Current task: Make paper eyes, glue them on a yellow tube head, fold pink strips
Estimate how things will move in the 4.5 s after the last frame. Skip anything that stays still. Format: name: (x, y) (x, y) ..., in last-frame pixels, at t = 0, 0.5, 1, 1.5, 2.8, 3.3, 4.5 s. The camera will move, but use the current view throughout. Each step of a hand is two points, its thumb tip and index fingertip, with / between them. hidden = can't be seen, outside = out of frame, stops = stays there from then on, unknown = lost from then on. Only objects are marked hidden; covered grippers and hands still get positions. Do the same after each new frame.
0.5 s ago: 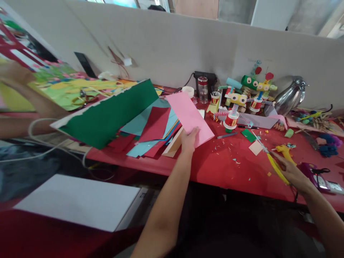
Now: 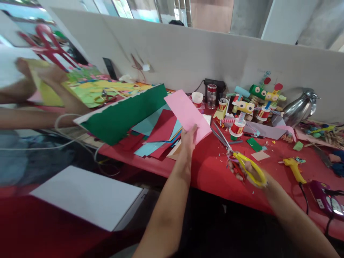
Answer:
pink paper sheet: (188, 116) (185, 114) (193, 117) (194, 113) (185, 119) (188, 116) (204, 128)
yellow and red handled scissors: (234, 155) (228, 149) (229, 150) (231, 149) (218, 155) (219, 154) (226, 150)
left hand: (198, 124)/(193, 122) (193, 122)/(190, 119) (202, 127)/(196, 124) (204, 128)/(198, 125) (193, 124)/(189, 123) (196, 124)/(191, 123) (207, 134)/(202, 127)
right hand: (245, 165)/(230, 161) (233, 150)/(220, 155) (231, 149)/(219, 155) (235, 148)/(221, 155) (229, 152)/(218, 164) (228, 151)/(216, 160) (235, 146)/(223, 157)

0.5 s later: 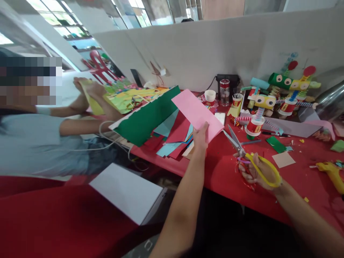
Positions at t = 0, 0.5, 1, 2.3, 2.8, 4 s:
pink paper sheet: (197, 115) (206, 116) (206, 113) (197, 119) (200, 117) (217, 128)
yellow and red handled scissors: (245, 156) (246, 156) (249, 156) (233, 164) (234, 162) (243, 158)
left hand: (206, 122)/(202, 119) (215, 127)/(209, 124) (217, 129)/(211, 125) (205, 124)/(202, 123) (209, 124)/(204, 123) (220, 134)/(215, 127)
right hand: (250, 154)/(235, 157) (248, 152)/(234, 157) (253, 151)/(237, 158) (246, 156)/(234, 167) (245, 154)/(231, 163) (253, 148)/(239, 160)

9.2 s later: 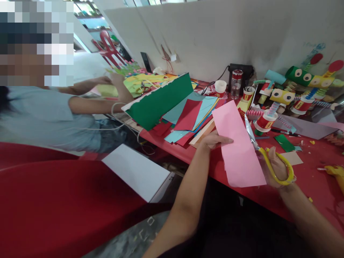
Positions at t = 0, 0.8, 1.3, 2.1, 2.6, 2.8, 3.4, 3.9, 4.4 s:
pink paper sheet: (238, 144) (233, 141) (233, 146) (236, 152) (233, 151) (233, 153) (233, 156) (229, 152) (225, 146)
yellow and red handled scissors: (259, 149) (259, 149) (262, 148) (265, 148) (265, 147) (265, 147) (278, 145) (282, 174) (308, 171)
left hand: (233, 141)/(234, 130) (232, 127)/(228, 123) (234, 133)/(232, 127) (237, 144)/(237, 138) (236, 131)/(234, 130) (235, 133)/(234, 131) (234, 135)/(234, 133) (229, 130)/(224, 126) (224, 123)/(219, 121)
right hand: (266, 146)/(249, 154) (267, 143)/(261, 164) (269, 142)/(259, 162) (277, 142)/(263, 163) (273, 142)/(256, 159) (273, 144)/(255, 159) (285, 144)/(262, 158) (282, 182)/(277, 164) (302, 178)/(304, 168)

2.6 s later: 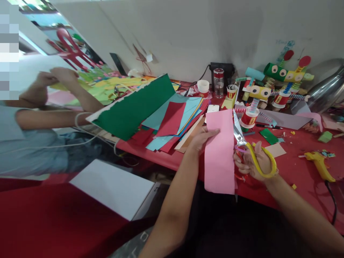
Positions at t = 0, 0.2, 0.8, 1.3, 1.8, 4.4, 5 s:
pink paper sheet: (220, 151) (219, 153) (219, 156) (216, 153) (211, 147) (232, 166) (236, 175)
yellow and red handled scissors: (245, 145) (244, 145) (256, 141) (266, 167) (288, 161) (290, 161) (290, 161)
left hand: (220, 131)/(219, 129) (220, 132)/(219, 130) (219, 135)/(219, 132) (214, 130)/(209, 127) (209, 124)/(203, 122) unknown
right hand: (255, 138)/(241, 157) (255, 139)/(241, 156) (265, 138)/(247, 154) (267, 175)/(262, 157) (286, 168)/(288, 157) (233, 159)/(238, 161) (236, 166)/(234, 163)

